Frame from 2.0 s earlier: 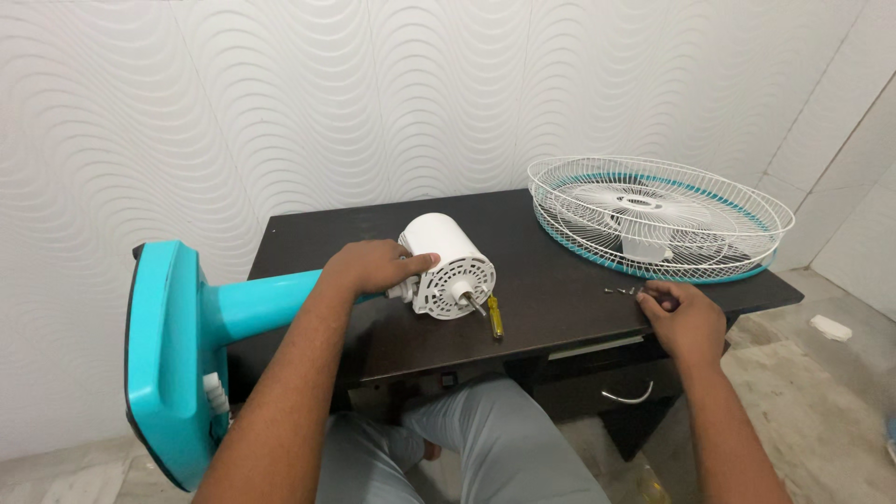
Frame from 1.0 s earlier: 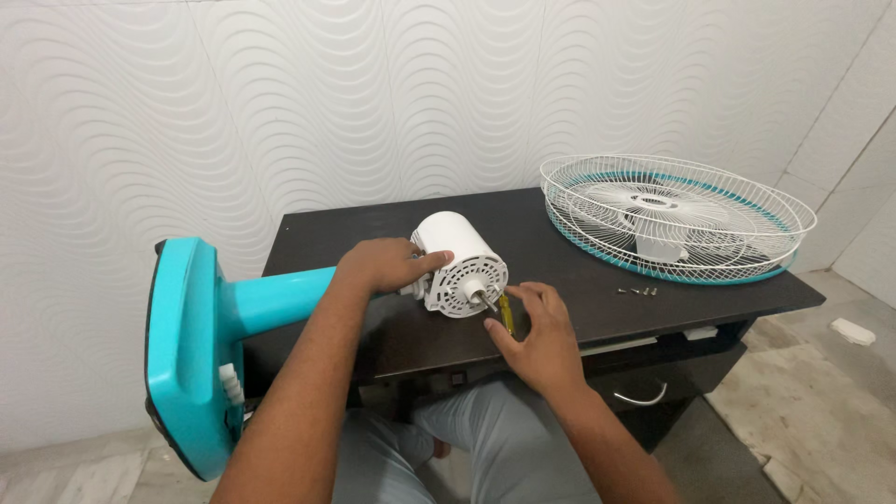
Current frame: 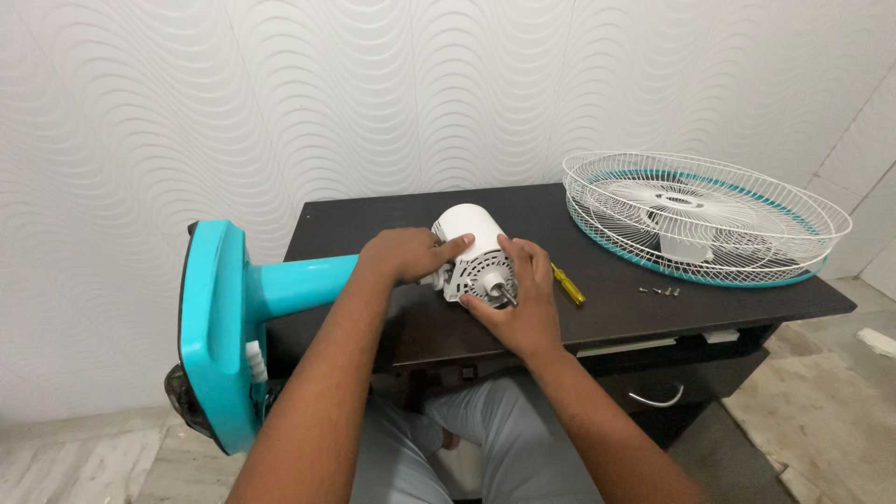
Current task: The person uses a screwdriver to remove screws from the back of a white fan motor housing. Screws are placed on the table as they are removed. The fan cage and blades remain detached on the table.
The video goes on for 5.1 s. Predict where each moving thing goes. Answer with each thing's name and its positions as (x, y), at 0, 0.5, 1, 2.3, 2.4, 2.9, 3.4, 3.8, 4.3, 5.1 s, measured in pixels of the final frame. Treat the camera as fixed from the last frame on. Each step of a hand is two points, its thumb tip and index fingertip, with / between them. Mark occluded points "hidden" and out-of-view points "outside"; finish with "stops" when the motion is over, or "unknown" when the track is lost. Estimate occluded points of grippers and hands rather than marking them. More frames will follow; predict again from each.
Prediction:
teal fan stand with white motor housing: (322, 281) (331, 273) (346, 250) (355, 243) (354, 241) (359, 240) stops
yellow-handled screwdriver: (564, 281) (564, 281) (564, 281) (564, 281) (564, 281) (564, 281) (564, 281) (562, 279) (529, 270) (526, 269)
left hand: (470, 240)/(439, 267) (457, 228)/(430, 261) (431, 221)/(416, 218) (424, 252)/(437, 271) (424, 252)/(436, 268) (454, 266)/(441, 268) stops
right hand: (467, 301)/(503, 239) (475, 293)/(508, 246) (469, 293)/(509, 250) (472, 271)/(525, 244) (476, 271)/(527, 245) (482, 276)/(521, 239) (480, 292)/(505, 245) (567, 292)/(581, 282) (540, 274)/(537, 262) (537, 268)/(531, 262)

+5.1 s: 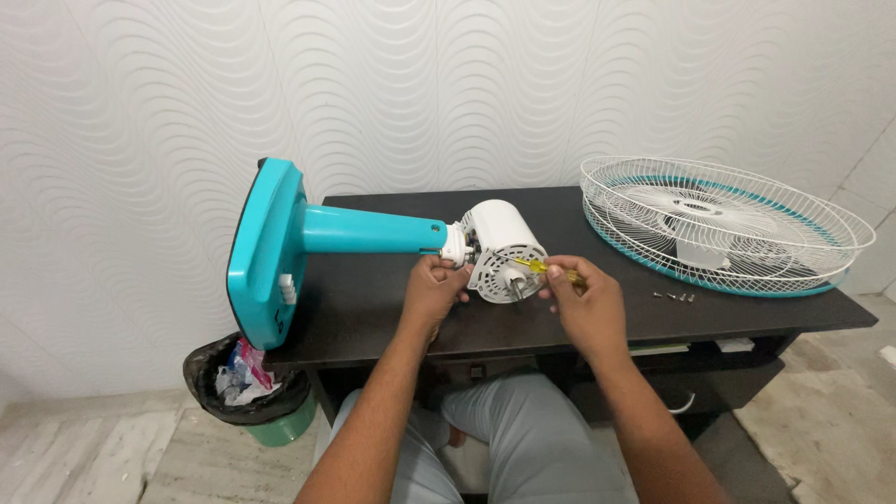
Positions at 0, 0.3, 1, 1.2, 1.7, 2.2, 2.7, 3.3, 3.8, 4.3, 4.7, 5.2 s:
teal fan stand with white motor housing: (377, 232) (377, 233) (379, 234) (381, 235) (379, 242) (379, 246) (378, 248) (374, 253) (370, 266) (368, 289) stops
yellow-handled screwdriver: (540, 267) (531, 275) (530, 263) (523, 263) (545, 273) (548, 277) (550, 277) (550, 274) (552, 256) (555, 246) stops
left hand: (471, 268)/(455, 264) (472, 267)/(457, 264) (473, 268)/(458, 265) (475, 268)/(459, 267) (472, 266)/(454, 288) (497, 284)/(485, 269) (509, 278)/(487, 265) (504, 271)/(493, 250) (508, 264)/(501, 245) (513, 270)/(503, 250) (504, 264)/(505, 251) (501, 267)/(498, 252)
right hand: (551, 267)/(545, 261) (545, 280)/(535, 273) (542, 271)/(542, 255) (539, 265)/(533, 261) (548, 271)/(554, 266) (543, 276)/(553, 268) (547, 276)/(550, 268) (548, 274)/(542, 269) (560, 261)/(555, 246) (568, 251)/(560, 236) stops

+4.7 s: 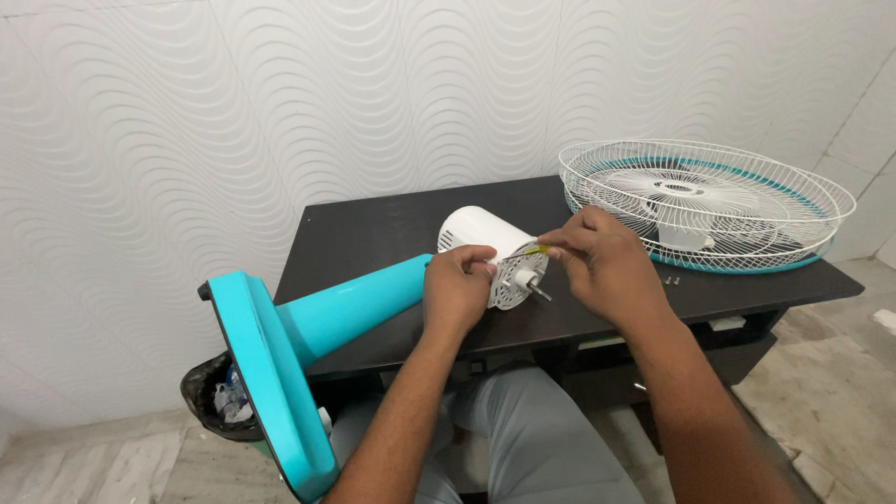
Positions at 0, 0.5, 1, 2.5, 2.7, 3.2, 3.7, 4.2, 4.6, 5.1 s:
teal fan stand with white motor housing: (354, 305) (355, 305) (352, 303) (353, 295) (355, 290) (358, 275) (361, 277) (363, 284) stops
yellow-handled screwdriver: (539, 249) (537, 249) (536, 263) (549, 272) (539, 277) (544, 275) (541, 265) stops
right hand: (550, 252)/(541, 239) (547, 250)/(538, 238) (544, 270)/(536, 251) (558, 270)/(555, 260) (548, 281)/(553, 268) (542, 277)/(544, 265) (542, 270)/(539, 260) stops

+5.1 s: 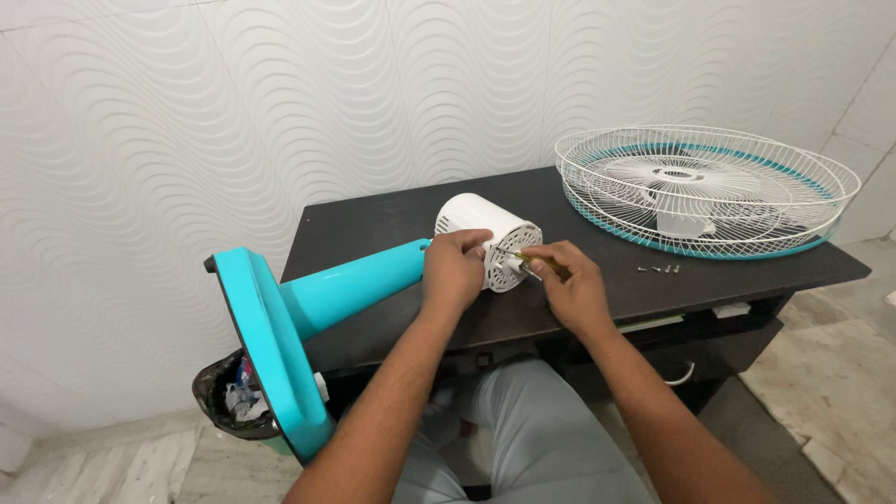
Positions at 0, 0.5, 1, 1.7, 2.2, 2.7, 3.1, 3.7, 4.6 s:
left hand: (481, 250)/(488, 234) (481, 252)/(493, 232) (473, 250)/(484, 232) (472, 254)/(481, 234) (471, 250)/(478, 239) (470, 255)/(466, 245) (473, 260)/(470, 247) stops

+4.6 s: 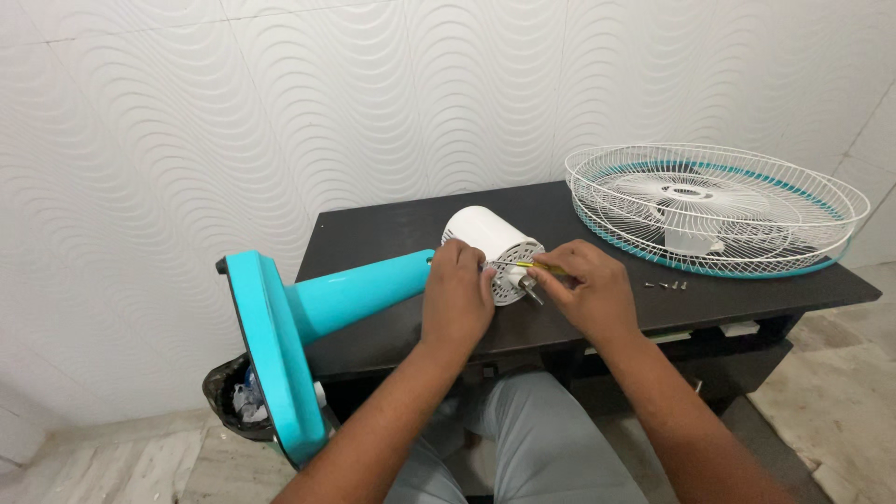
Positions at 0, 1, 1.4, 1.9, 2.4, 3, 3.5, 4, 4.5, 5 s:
teal fan stand with white motor housing: (364, 288) (365, 297) (367, 296) (365, 287) (367, 287) (363, 285) (364, 274) (346, 286) (364, 248) (369, 238)
yellow-handled screwdriver: (535, 266) (522, 262) (519, 259) (517, 262) (515, 266) (563, 255) (536, 248) (538, 249) (531, 269) (535, 259)
left hand: (492, 273)/(482, 263) (490, 278)/(486, 282) (481, 270)/(479, 275) (484, 268)/(483, 277) (493, 285)/(487, 276) (490, 299)/(483, 275) (474, 276)/(475, 264) (436, 282)/(429, 253) (397, 251)/(399, 224) (409, 244)/(417, 215)
right hand: (532, 271)/(537, 255) (521, 274)/(520, 254) (518, 271)/(515, 254) (505, 270)/(495, 260) (520, 278)/(515, 257) (554, 261)/(559, 240) (526, 253)/(520, 237) (518, 258)/(525, 254) (518, 278)/(529, 274) (524, 269)/(535, 266)

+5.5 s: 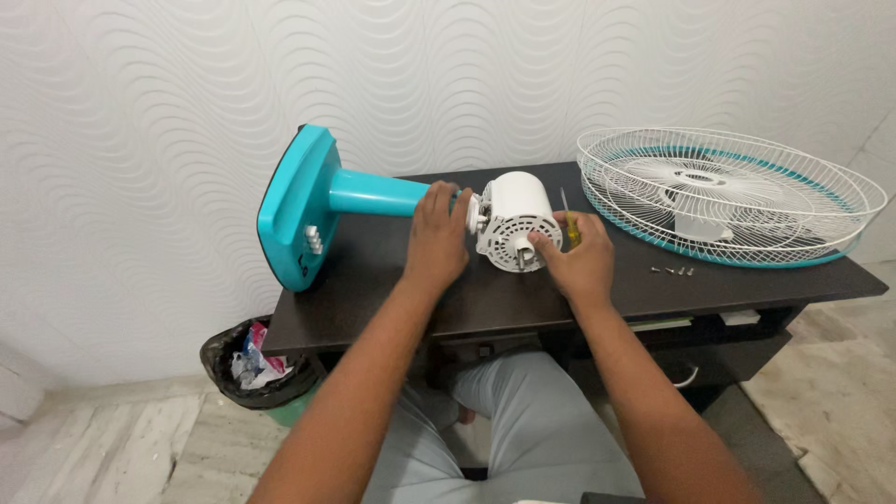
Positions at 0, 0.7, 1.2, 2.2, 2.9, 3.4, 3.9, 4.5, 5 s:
yellow-handled screwdriver: (571, 224) (574, 229) (581, 271) (569, 269) (578, 259) (582, 259) (605, 249) (570, 267) (572, 259)
left hand: (455, 235)/(467, 192) (491, 253)/(491, 245) (492, 252)/(485, 252) (541, 242)/(552, 224) (538, 248)/(551, 231) (552, 254)/(552, 232) (548, 254)/(552, 228) (480, 243)/(464, 228) (490, 246)/(491, 244)
right hand: (530, 234)/(556, 221) (539, 239)/(566, 227) (583, 268)/(581, 265) (578, 272)/(565, 267) (579, 266)/(577, 254) (583, 265)/(581, 253) (600, 255)/(600, 247) (552, 271)/(555, 261) (550, 252)/(563, 269)

